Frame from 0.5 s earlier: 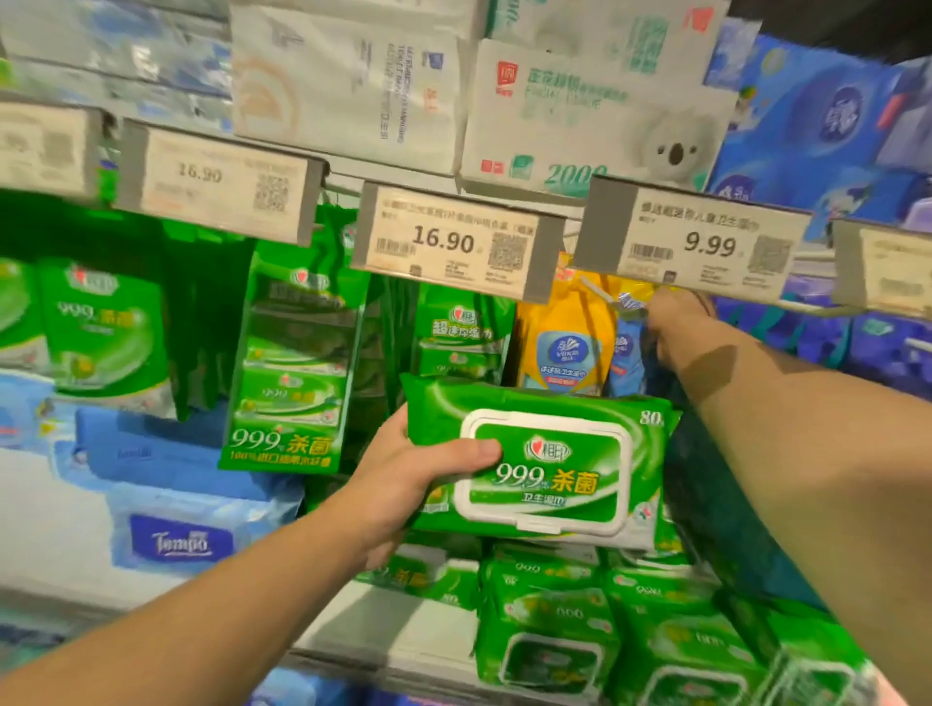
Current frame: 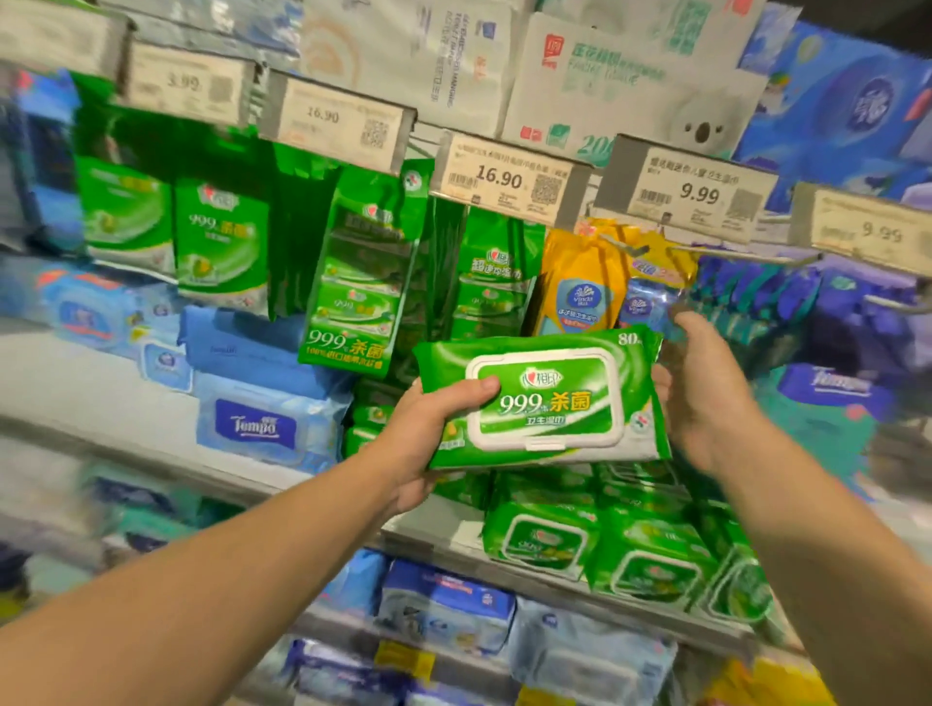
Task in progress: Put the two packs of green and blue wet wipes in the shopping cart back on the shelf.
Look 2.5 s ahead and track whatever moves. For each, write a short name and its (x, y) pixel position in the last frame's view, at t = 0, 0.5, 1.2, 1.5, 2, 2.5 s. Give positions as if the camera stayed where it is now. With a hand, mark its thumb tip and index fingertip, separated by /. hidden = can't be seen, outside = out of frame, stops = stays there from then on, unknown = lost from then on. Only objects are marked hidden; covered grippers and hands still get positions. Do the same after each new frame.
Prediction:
green wet wipes pack with white lid: (542, 400) (518, 526) (53, 622) outside (222, 564) (414, 451)
left hand: (505, 398)/(508, 384) (463, 528)/(472, 484) outside/(10, 560) outside (111, 569)/(186, 488) (377, 452)/(353, 409)
right hand: (652, 309)/(612, 336) (625, 473)/(583, 455) (148, 534)/(294, 507) outside/(109, 557) (256, 612)/(364, 610) (437, 482)/(508, 412)

